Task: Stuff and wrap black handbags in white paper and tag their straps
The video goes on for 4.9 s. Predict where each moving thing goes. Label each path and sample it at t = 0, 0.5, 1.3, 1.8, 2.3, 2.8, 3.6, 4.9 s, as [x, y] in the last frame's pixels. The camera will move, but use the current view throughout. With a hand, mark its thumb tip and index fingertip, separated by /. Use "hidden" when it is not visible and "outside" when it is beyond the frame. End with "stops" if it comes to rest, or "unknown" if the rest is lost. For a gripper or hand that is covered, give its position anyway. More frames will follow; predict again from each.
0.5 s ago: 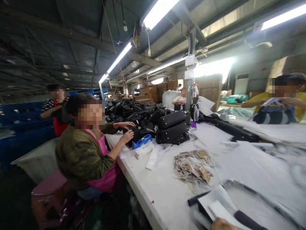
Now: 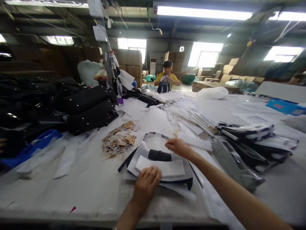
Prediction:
black handbag wrapped in white paper: [159, 166] [156, 166] [154, 171] [154, 169] [153, 169] [153, 170] [153, 171] [152, 168]
translucent wrapping strip: [166, 214] [166, 201] [169, 150] [174, 157] [174, 184] [174, 162] [174, 167] [171, 160]
left hand: [156, 179]/[161, 172] [155, 178]/[161, 172] [153, 184]/[160, 175] [156, 184]/[163, 176] [160, 185]/[165, 177] [158, 183]/[168, 173] [162, 185]/[170, 177] [171, 191]/[168, 180]
right hand: [168, 146]/[167, 148] [156, 147]/[160, 147] [166, 146]/[166, 144] [178, 187]/[165, 177] [179, 203]/[168, 178] [170, 185]/[170, 180] [180, 193]/[175, 187] [169, 172]/[169, 176]

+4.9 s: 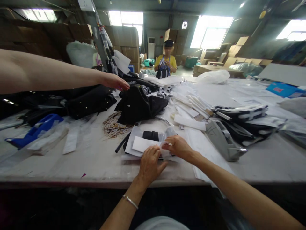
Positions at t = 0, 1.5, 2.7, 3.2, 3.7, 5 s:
translucent wrapping strip: [166, 137] [167, 144] [167, 142] [166, 145] stops
left hand: [165, 160]/[163, 152] [165, 157]/[167, 149] [164, 158]/[166, 150] [165, 159]/[166, 149] [166, 160]/[166, 150] [142, 164]/[145, 149]
right hand: [164, 146]/[164, 150] [244, 132]/[242, 132] [239, 159]/[242, 164] [163, 146]/[163, 143] [163, 136]/[159, 128] [147, 161]/[141, 147]

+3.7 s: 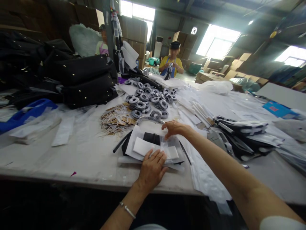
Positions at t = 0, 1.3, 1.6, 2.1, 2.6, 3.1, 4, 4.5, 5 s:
translucent wrapping strip: [166, 148] [167, 149] [167, 149] [167, 149] [167, 149] [167, 149] [167, 149] [167, 146] [171, 144]
left hand: [167, 166]/[168, 156] [141, 168]/[145, 152] [136, 162]/[142, 155] [132, 165]/[143, 158] [133, 145]/[127, 137] [130, 141]/[127, 133] [133, 168]/[142, 161] [136, 161]/[143, 155] [137, 155]/[147, 148]
right hand: [164, 140]/[161, 131] [146, 165]/[141, 149] [147, 163]/[142, 152] [146, 163]/[143, 153] [142, 168]/[144, 150] [144, 167]/[145, 149] [148, 163]/[142, 154] [148, 159]/[143, 151] [150, 156]/[148, 143]

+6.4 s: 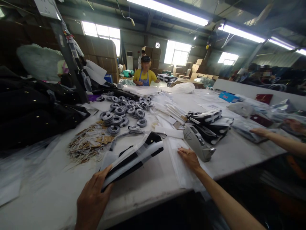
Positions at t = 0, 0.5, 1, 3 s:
black handbag wrapped in white paper: [133, 158] [132, 156] [128, 154] [129, 166]
translucent wrapping strip: [142, 151] [141, 148] [136, 147] [148, 163]
translucent wrapping strip: [181, 161] [173, 158] [151, 171] [124, 151]
left hand: [109, 179]/[111, 166] [107, 178]/[107, 164] [104, 179]/[104, 166] [120, 186]/[127, 176]
right hand: [178, 150]/[177, 150] [167, 157]/[164, 157] [162, 156]/[161, 146] [121, 136]/[124, 136]

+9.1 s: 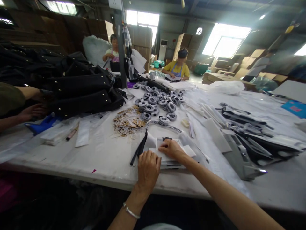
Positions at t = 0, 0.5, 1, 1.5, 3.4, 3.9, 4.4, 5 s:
translucent wrapping strip: [154, 145] [157, 147] [158, 147] [159, 147] hidden hidden [159, 144] [163, 146]
left hand: [158, 157]/[157, 160] [163, 161]/[166, 161] [162, 165]/[164, 156] [164, 164]/[165, 155] unknown
right hand: [160, 149]/[161, 150] [160, 147]/[161, 143] [243, 140]/[243, 140] [243, 153]/[247, 155] [257, 173]/[258, 179] [263, 194]/[271, 209] [285, 181]/[279, 185] [270, 165]/[271, 171]

